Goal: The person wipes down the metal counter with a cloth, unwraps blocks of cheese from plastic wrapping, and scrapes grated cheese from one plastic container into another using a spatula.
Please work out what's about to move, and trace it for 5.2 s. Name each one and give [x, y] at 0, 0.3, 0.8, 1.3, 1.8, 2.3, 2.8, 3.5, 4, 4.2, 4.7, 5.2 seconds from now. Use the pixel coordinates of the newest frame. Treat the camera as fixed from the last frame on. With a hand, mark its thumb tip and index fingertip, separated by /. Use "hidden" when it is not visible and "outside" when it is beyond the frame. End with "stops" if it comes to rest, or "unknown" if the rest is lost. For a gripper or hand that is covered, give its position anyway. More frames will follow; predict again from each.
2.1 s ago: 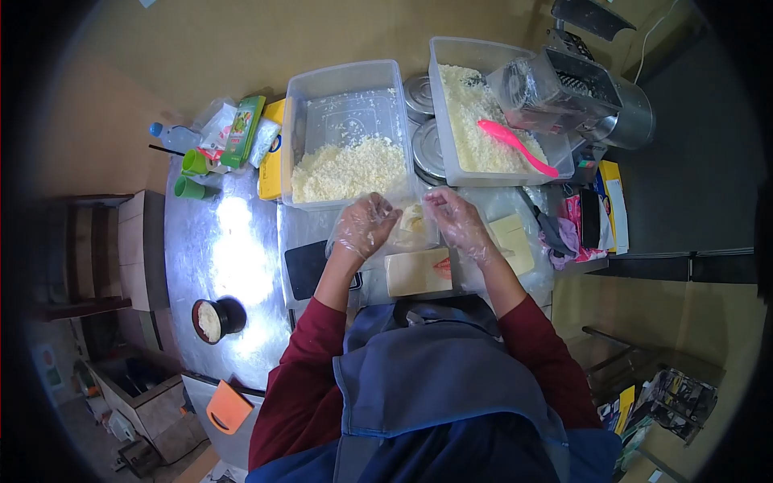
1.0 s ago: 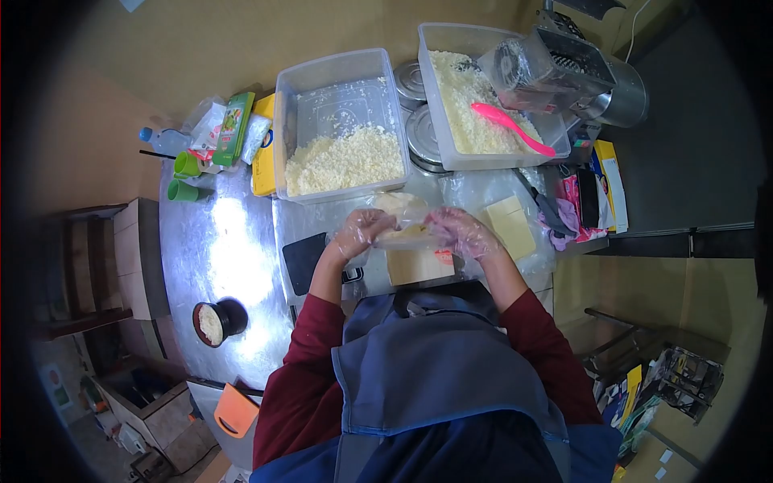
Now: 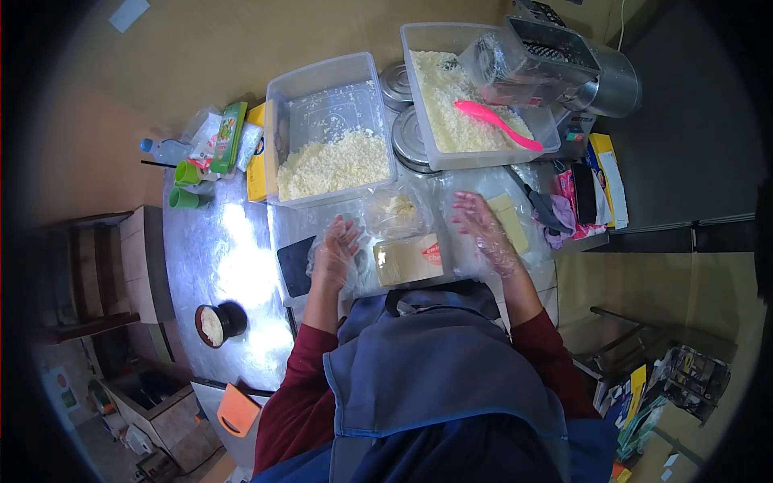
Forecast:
pink plastic spoon: [496, 121] [496, 121] [491, 119] [497, 122] [475, 119] [476, 122] [485, 135] [485, 135] [485, 135] [485, 135] [514, 131] [495, 133]
clear plastic tub full of grated cheese: [471, 98] [471, 98] [471, 98] [471, 98] [471, 98] [471, 98] [470, 99] [469, 108] [465, 126] stops
left hand: [338, 223]/[343, 216] [329, 238]/[335, 226] [359, 296]/[350, 279] [291, 233]/[285, 221] [263, 185]/[258, 173] [272, 172]/[269, 172] [269, 170]/[261, 168] [426, 156]/[413, 136] [432, 190]/[413, 165] [432, 192]/[414, 168] [370, 193]/[365, 172] [274, 173]/[269, 175]
right hand: [459, 213]/[457, 195] [528, 166]/[529, 144] [494, 128]/[492, 108] [509, 136]/[503, 112] [488, 143]/[489, 120] [480, 142]/[488, 118] [542, 123]/[556, 114] [546, 143]/[549, 132] [536, 143]/[542, 126] [489, 158]/[495, 136] [515, 154]/[518, 128] [507, 156]/[510, 131]

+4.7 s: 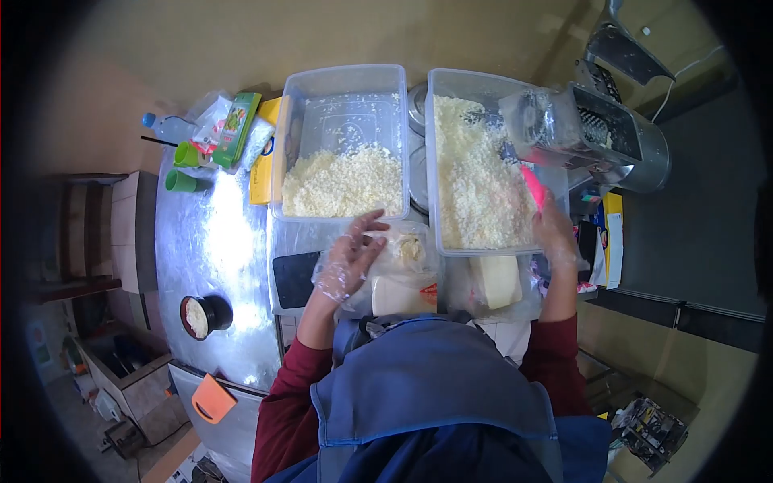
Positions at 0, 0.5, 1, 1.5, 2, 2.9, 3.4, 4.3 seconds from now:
pink plastic spoon: [537, 193] [521, 197] [533, 210] [536, 208] [544, 211] [465, 216] [504, 164] [483, 178]
clear plastic tub partly filled with grated cheese: [343, 144] [346, 146] [340, 141] [309, 115] [358, 103] [461, 96] [487, 103] [474, 96]
left hand: [383, 240]/[380, 213] [280, 180]/[274, 181] [276, 181]/[269, 183] [221, 203]/[214, 193] [228, 209]/[218, 200] [324, 128]/[286, 190] [416, 113]/[362, 189] [444, 112]/[389, 172]
right hand: [532, 214]/[541, 186] [525, 221]/[534, 193] [538, 235]/[547, 211] [539, 230]/[546, 209] [547, 234]/[556, 201] [486, 235]/[482, 212] [508, 181]/[504, 165] [500, 189]/[491, 177]

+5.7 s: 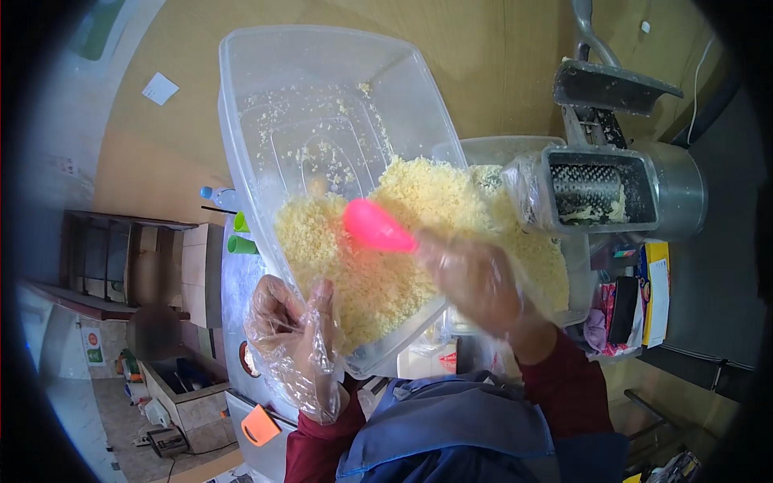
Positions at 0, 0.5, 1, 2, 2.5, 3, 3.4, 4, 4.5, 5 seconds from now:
pink plastic spoon: [397, 238] [408, 235] [431, 231] [430, 231] [460, 268] [427, 202] [429, 277] [440, 208] [467, 242] [454, 260]
clear plastic tub partly filled with grated cheese: [344, 193] [339, 221] [348, 210] [364, 213] [363, 220] [361, 225] [348, 230] [352, 224] [355, 218] [362, 211]
left hand: [325, 279]/[298, 323] [322, 279]/[301, 320] [306, 263]/[286, 304] [321, 256]/[303, 299] [318, 258]/[297, 301] [333, 262]/[314, 295] [326, 255]/[297, 297] [324, 254]/[299, 296] [320, 252]/[291, 293] [318, 248]/[291, 292]
right hand: [436, 259]/[433, 243] [446, 263]/[419, 228] [465, 248]/[427, 218] [466, 244]/[424, 213] [504, 285]/[467, 259] [451, 219]/[425, 195] [479, 284]/[443, 252] [464, 229]/[436, 205] [498, 261]/[459, 231] [499, 281]/[450, 250]

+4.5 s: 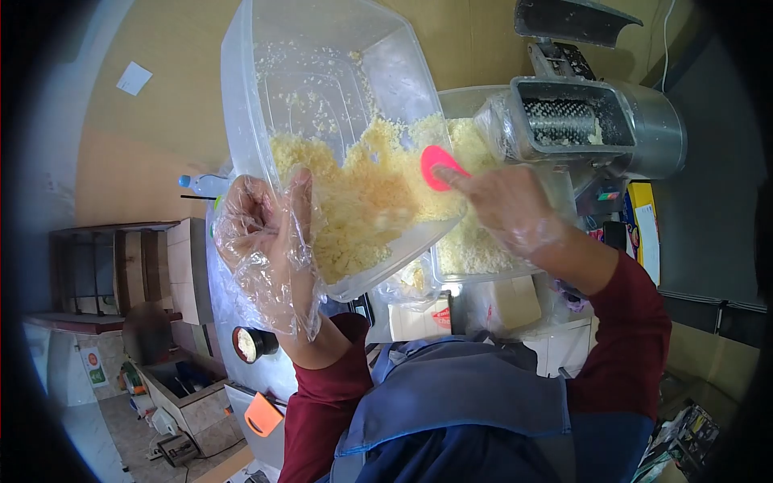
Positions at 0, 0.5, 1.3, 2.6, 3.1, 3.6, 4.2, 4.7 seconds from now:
pink plastic spoon: [449, 175] [438, 189] [446, 200] [427, 220] [439, 160] [395, 157] [427, 185] [438, 184]
clear plastic tub partly filled with grated cheese: [338, 135] [344, 128] [350, 121] [345, 130] [340, 135] stops
left hand: [304, 172]/[277, 219] [303, 167]/[276, 217] [304, 168]/[289, 199] [311, 169]/[287, 206] [320, 170]/[291, 217] [324, 173]/[293, 222] [318, 167]/[286, 214] [319, 159]/[288, 210]
right hand: [483, 192]/[441, 165] [486, 209]/[433, 177] [467, 223]/[427, 201] [473, 228]/[427, 209] [465, 193]/[443, 172] [423, 171]/[408, 159] [451, 201]/[416, 183] [484, 202]/[445, 174]

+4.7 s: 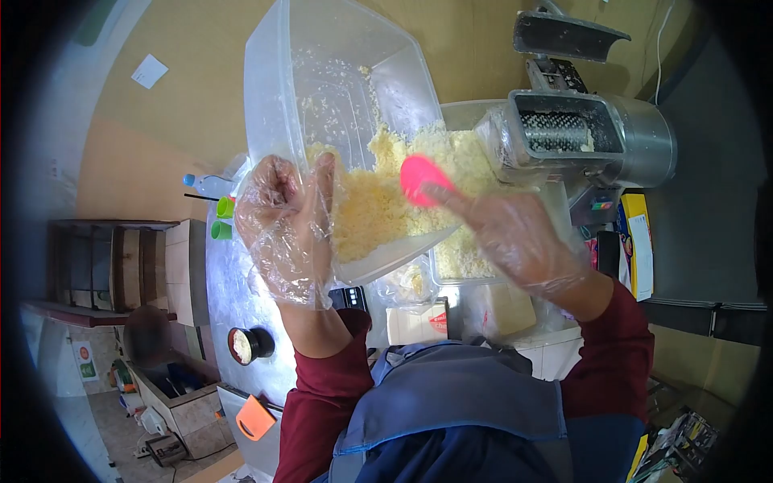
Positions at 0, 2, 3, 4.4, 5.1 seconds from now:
pink plastic spoon: [436, 188] [459, 175] [448, 208] [512, 224] [543, 266]
clear plastic tub partly filled with grated cheese: [347, 135] [346, 148] [347, 148] [333, 162] [331, 163]
left hand: [328, 158]/[296, 202] [326, 162]/[299, 201] [322, 161]/[296, 198] [289, 199]/[267, 230] [303, 208]/[281, 237]
right hand: [479, 206]/[443, 180] [485, 195]/[458, 173] [493, 223]/[462, 196] [531, 254]/[514, 216] [410, 155]/[406, 151]

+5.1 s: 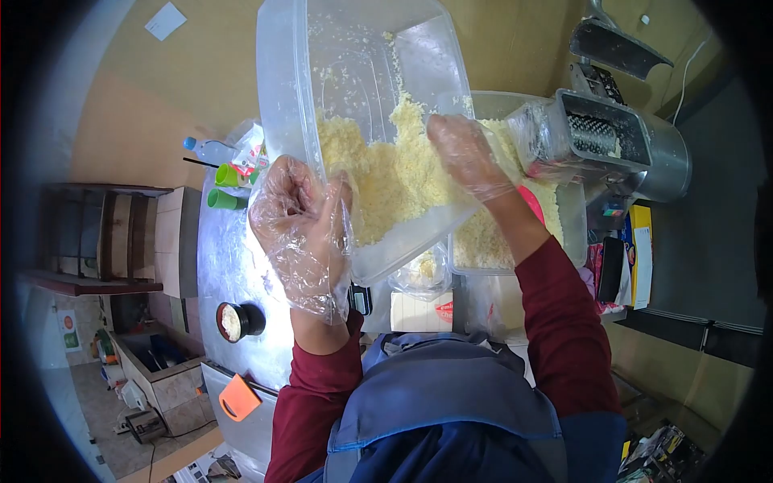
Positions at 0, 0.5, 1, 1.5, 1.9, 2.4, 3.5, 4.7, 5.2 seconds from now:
pink plastic spoon: [533, 206] [533, 206] [533, 206] [533, 206] [538, 232] [558, 246] [323, 323] [356, 274] [424, 310]
clear plastic tub partly filled with grated cheese: [366, 130] [369, 134] [374, 129] [364, 137] [343, 154] [372, 193] [369, 216] [396, 206] [402, 205]
left hand: [342, 174]/[312, 204] [339, 176]/[308, 204] [339, 175]/[309, 204] [305, 180]/[284, 209] [254, 234]/[253, 225] [287, 266]/[286, 255] [317, 302]/[300, 312] [340, 309]/[319, 312] [343, 307]/[323, 312]
right hand: [441, 136]/[437, 131] [481, 139]/[468, 110] [492, 171]/[484, 162] [502, 208]/[501, 202] [543, 239]/[549, 218] [573, 244]/[578, 223] [440, 289]/[445, 279] [457, 252]/[452, 221] [499, 282]/[508, 283]

